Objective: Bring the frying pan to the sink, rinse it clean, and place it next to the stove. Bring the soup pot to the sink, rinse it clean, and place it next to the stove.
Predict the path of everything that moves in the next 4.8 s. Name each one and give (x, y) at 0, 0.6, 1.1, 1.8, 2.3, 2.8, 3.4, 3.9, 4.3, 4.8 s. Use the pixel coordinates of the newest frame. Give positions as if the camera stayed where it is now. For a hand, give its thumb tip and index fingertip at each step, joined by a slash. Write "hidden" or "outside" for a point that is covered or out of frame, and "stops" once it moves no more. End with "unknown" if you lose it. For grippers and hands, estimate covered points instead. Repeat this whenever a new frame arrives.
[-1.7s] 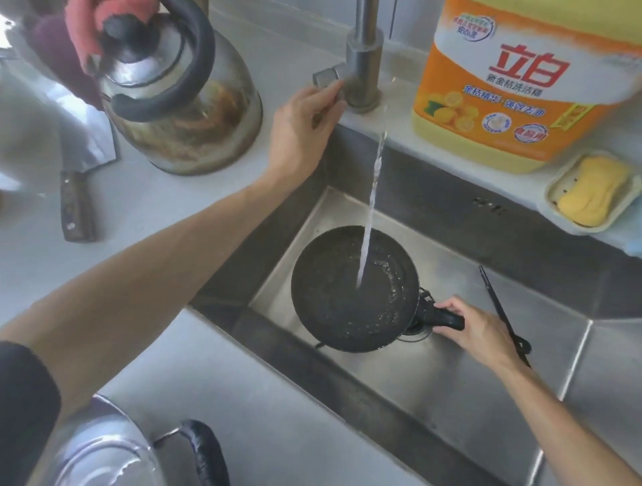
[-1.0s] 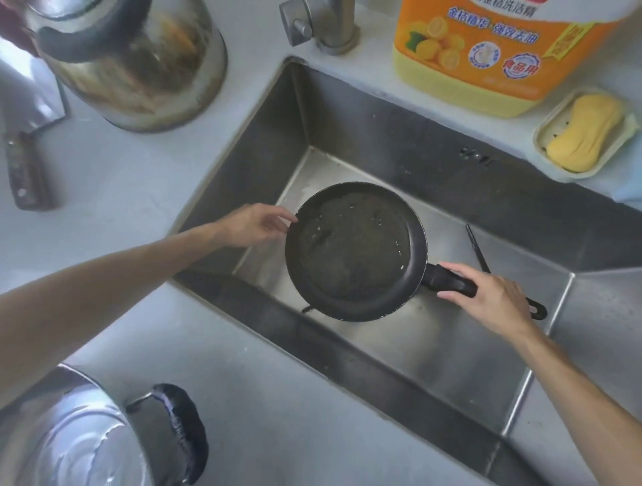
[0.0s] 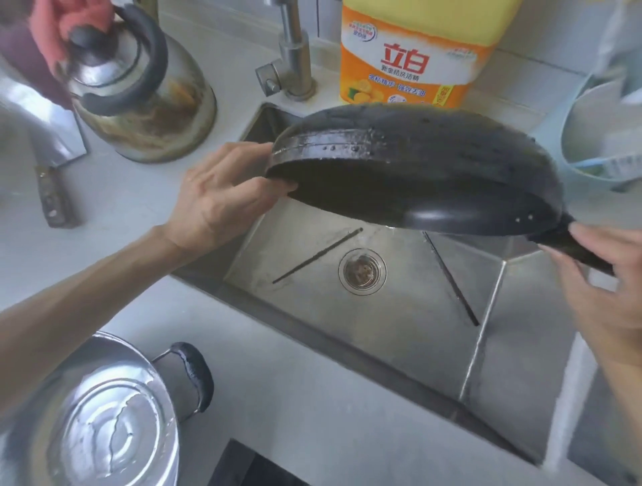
black frying pan: (413, 172) outside hidden hidden hidden hidden hidden hidden hidden hidden
left hand: (276, 179)/(286, 173) (430, 165)/(505, 139) unknown
right hand: (555, 248)/(551, 222) outside unknown

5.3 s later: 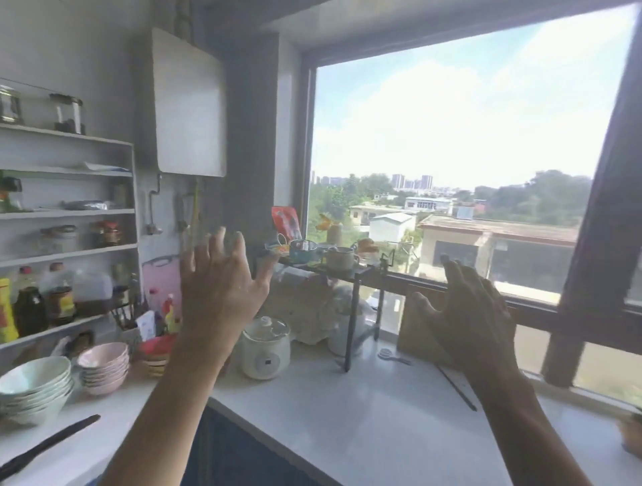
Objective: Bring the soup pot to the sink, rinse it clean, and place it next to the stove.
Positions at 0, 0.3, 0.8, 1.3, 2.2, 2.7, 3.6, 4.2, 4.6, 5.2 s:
left hand: (274, 254)/(237, 234) (428, 284)/(392, 266) (551, 410)/(538, 398) (549, 485)/outside outside outside outside outside outside outside
right hand: (415, 295)/(441, 254) (560, 325)/(580, 293) outside outside outside outside outside outside outside outside

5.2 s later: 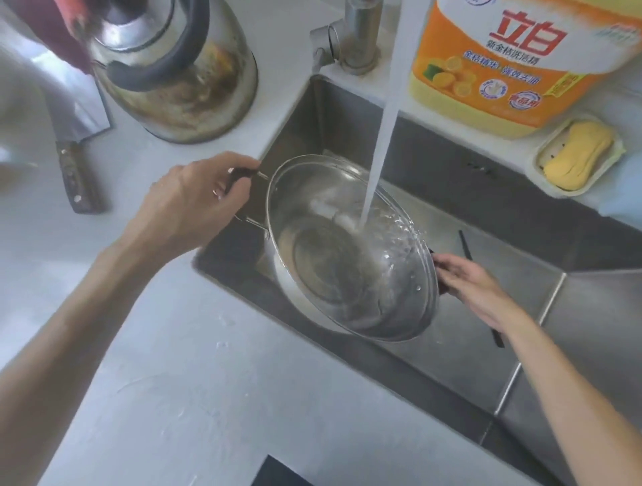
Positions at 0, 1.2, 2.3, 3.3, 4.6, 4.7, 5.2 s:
steel soup pot with two black handles: (349, 248) (403, 241) (412, 204) (411, 223) (323, 206) (330, 213) (379, 242)
left hand: (245, 180)/(262, 163) (292, 261)/(297, 268) (296, 233)/(301, 239) (294, 222)/(301, 202) (268, 143)/(296, 114) (261, 145)/(285, 116) (277, 176)/(283, 180)
right hand: (433, 274)/(422, 259) (521, 211)/(515, 182) (542, 208)/(550, 191) (560, 237)/(563, 243) (368, 253)/(360, 255) (370, 245)/(361, 245) (459, 270)/(448, 281)

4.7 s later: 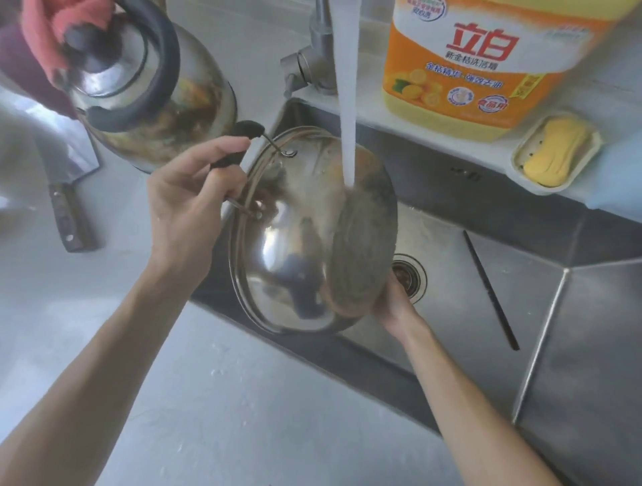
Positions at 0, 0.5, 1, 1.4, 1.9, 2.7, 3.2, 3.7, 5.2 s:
steel soup pot with two black handles: (314, 230) (367, 255) (398, 221) (346, 233) (379, 210) (405, 227) (386, 258) (371, 262) (382, 255)
left hand: (233, 173)/(249, 143) (258, 199)/(264, 202) (287, 240)/(290, 240) (225, 199)/(231, 198) (266, 240)/(251, 242) (298, 228)/(289, 228) (268, 254)/(293, 231) (289, 245)/(297, 233) (282, 257)/(300, 242)
right hand: (362, 257)/(354, 258) (453, 276)/(443, 287) (525, 239)/(535, 232) (438, 244)/(430, 241) (501, 219)/(511, 208) (505, 252)/(514, 237) (494, 279)/(476, 259) (448, 289)/(449, 268) (475, 288)/(480, 271)

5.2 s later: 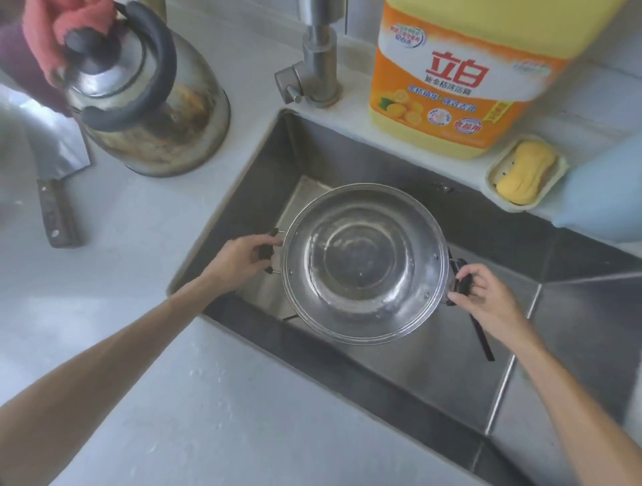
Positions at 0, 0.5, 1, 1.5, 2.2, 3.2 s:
steel soup pot with two black handles: (364, 264) (470, 235) hidden hidden hidden hidden
left hand: (267, 261)/(285, 248) (258, 236)/(264, 217) unknown
right hand: (451, 299)/(455, 282) outside unknown

